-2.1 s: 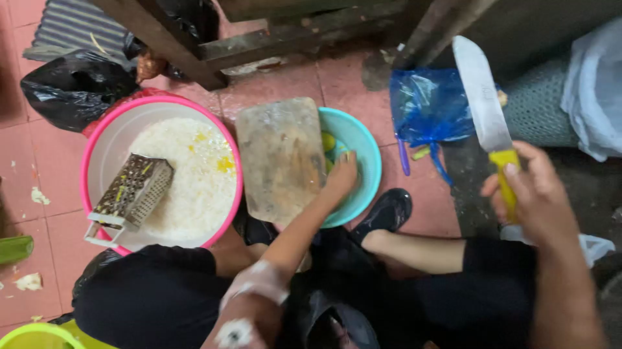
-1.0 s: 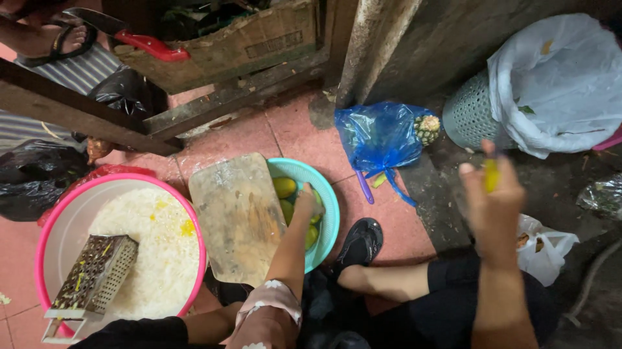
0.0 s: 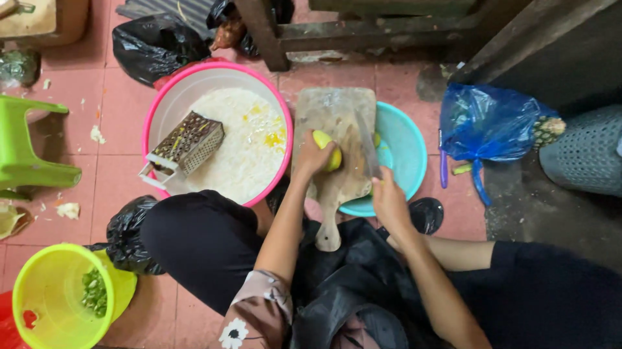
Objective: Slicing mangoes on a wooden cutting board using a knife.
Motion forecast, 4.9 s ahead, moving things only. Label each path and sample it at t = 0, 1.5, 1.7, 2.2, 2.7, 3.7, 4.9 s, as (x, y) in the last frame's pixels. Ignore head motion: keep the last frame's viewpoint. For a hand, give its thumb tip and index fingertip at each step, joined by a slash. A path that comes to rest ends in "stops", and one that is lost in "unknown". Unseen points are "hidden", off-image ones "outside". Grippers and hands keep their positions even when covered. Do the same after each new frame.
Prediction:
knife with yellow handle: (370, 155) (335, 139) (343, 156) (343, 156) (341, 161) (344, 172) (345, 169)
left hand: (335, 142)/(314, 130) (331, 140)/(318, 131) (330, 139)/(318, 132) (330, 141)/(318, 133) (328, 144)/(317, 137) (328, 145)/(318, 138) (333, 170)/(308, 132)
right hand: (375, 181)/(380, 169) (342, 162)/(347, 164) (348, 177)/(354, 179) (349, 178)/(354, 177) stops

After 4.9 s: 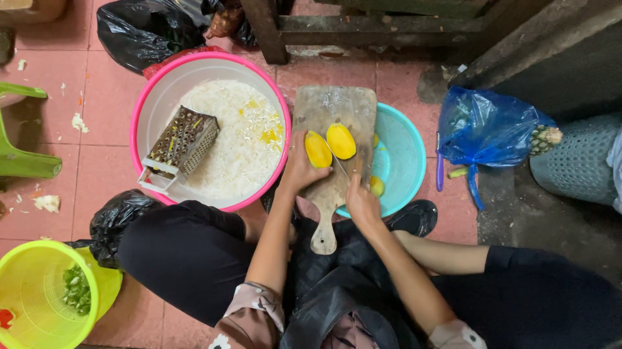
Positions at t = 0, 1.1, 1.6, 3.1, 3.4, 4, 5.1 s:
knife with yellow handle: (344, 172) (353, 201) (346, 173) (368, 161) (373, 167) (366, 178) (354, 176)
peeled mango: (318, 150) (321, 161) (333, 159) (350, 168) (346, 168) (345, 159) (343, 159)
left hand: (332, 172)/(308, 132) (329, 181)/(311, 141) (337, 170)/(325, 156) (356, 184)/(348, 154) (354, 181)/(343, 152) (331, 149)/(321, 146) (332, 151)/(325, 141)
right hand: (350, 185)/(357, 180) (362, 186)/(359, 164) (354, 195)/(362, 165) (369, 175)/(369, 151) (371, 180)/(369, 151) (372, 204)/(371, 179) (364, 196)/(352, 170)

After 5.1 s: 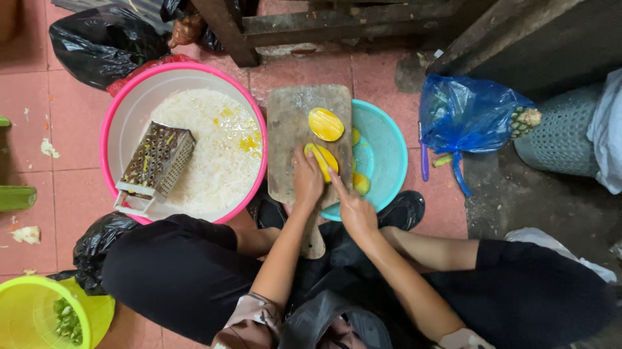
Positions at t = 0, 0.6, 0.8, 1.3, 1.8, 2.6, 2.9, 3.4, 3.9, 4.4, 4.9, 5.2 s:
knife with yellow handle: (333, 177) (335, 172) (334, 170) (343, 183) (354, 194) (339, 167) (334, 169) (359, 167) (334, 133) (333, 163) stops
thin mango slice: hidden hidden hidden hidden hidden (335, 152) (335, 152) (335, 152) (319, 131) (316, 135) stops
left hand: (310, 154)/(302, 145) (307, 155)/(303, 147) (308, 156)/(305, 147) (304, 153)/(299, 145) (315, 165)/(302, 148) (333, 181)/(304, 145) (333, 179)/(303, 146) (329, 184)/(301, 140) (318, 166)/(303, 146) (330, 178)/(300, 144) stops
right hand: (345, 197)/(331, 172) (350, 198)/(335, 173) (347, 194)/(333, 167) (357, 220)/(351, 191) (376, 229)/(361, 201) (356, 194)/(341, 167) (356, 196)/(335, 167) (357, 180)/(361, 157) (330, 141)/(332, 121) (341, 188)/(339, 166) stops

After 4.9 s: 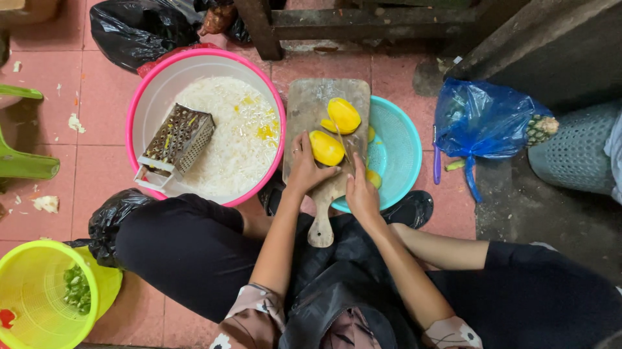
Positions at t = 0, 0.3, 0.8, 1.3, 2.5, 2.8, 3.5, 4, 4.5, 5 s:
knife with yellow handle: (346, 151) (346, 154) (339, 144) (334, 161) (343, 170) (340, 147) (331, 128) (347, 151) (346, 137) (323, 166)
peeled mango: (326, 148) (323, 149) (323, 147) (322, 153) (318, 154) (317, 153) (323, 152) (332, 165) (325, 149) (326, 142)
left hand: (338, 171)/(306, 131) (340, 170)/(306, 131) (333, 170)/(306, 130) (334, 169)/(305, 135) (333, 171)/(301, 139) (335, 172)/(297, 137) (336, 156)/(314, 139) (321, 159)/(313, 144) (303, 133)/(321, 133) (303, 125)/(319, 130)
right hand: (349, 176)/(354, 151) (348, 175)/(351, 150) (340, 171)/(340, 158) (348, 188)/(349, 159) (355, 186)/(358, 175) (345, 160)/(347, 131) (338, 147)/(339, 126) (348, 171)/(345, 178) (338, 168)/(346, 157) (332, 182)/(343, 148)

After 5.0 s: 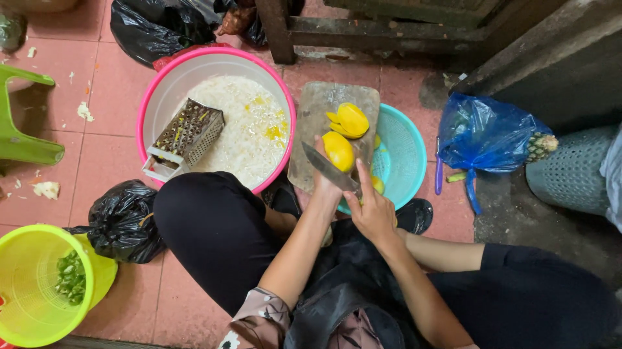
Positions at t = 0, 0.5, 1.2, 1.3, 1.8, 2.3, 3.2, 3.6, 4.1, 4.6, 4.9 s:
knife with yellow handle: (337, 176) (330, 167) (319, 162) (319, 154) (320, 156) (325, 161) (323, 156) (329, 158) (336, 161) (354, 181) (348, 174)
peeled mango: (337, 152) (335, 149) (319, 146) (325, 145) (325, 149) (324, 154) (334, 168) stops
left hand: (316, 134)/(331, 140) (321, 130)/(323, 133) (314, 132)/(320, 134) (311, 132)/(315, 135) (312, 134)/(315, 137) (309, 134)/(316, 140) (320, 141)/(336, 142) (317, 143)/(342, 145) (335, 167)/(324, 157) (336, 166)/(329, 159) (337, 169)/(330, 160)
right hand: (345, 193)/(358, 160) (337, 181)/(355, 143) (332, 181)/(347, 147) (334, 175)/(349, 141) (335, 175)/(346, 145) (327, 186)/(345, 144) (351, 188)/(344, 145) (348, 183)/(352, 153) (343, 183)/(354, 163) (361, 196)/(372, 195) (354, 186)/(363, 185)

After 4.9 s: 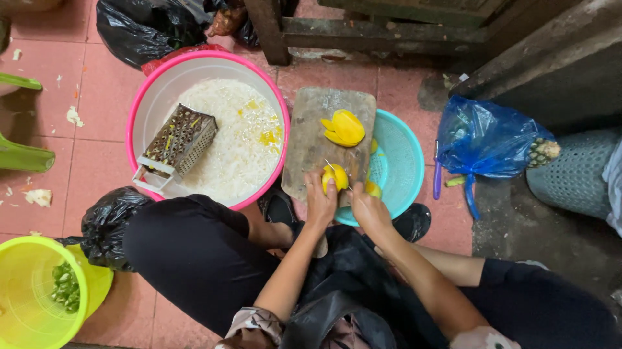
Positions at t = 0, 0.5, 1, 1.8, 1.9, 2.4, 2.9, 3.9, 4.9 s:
knife with yellow handle: (344, 183) (352, 188) (354, 195) (368, 198) (377, 192) (395, 174) (390, 178) (376, 179) (359, 202)
peeled mango: (334, 177) (334, 178) (332, 178) (319, 176) (321, 175) (316, 169) stops
long mango wedge: hidden hidden hidden (366, 165) (366, 165) (366, 172) (364, 177) (348, 185) (338, 192)
left hand: (332, 180)/(325, 169) (329, 179)/(324, 169) (325, 175)/(324, 168) (306, 175)/(307, 169) (310, 173)/(307, 166) (359, 187)/(358, 188) (354, 180)/(355, 179) (348, 183)/(345, 179) (339, 193)/(337, 195)
right hand: (350, 196)/(360, 194) (354, 196)/(362, 198) (362, 206)/(366, 212) (374, 214)/(384, 212) (381, 196)/(390, 193) (378, 178)/(383, 180) (375, 180)/(378, 180) (383, 208)/(388, 182) (372, 230)/(361, 203)

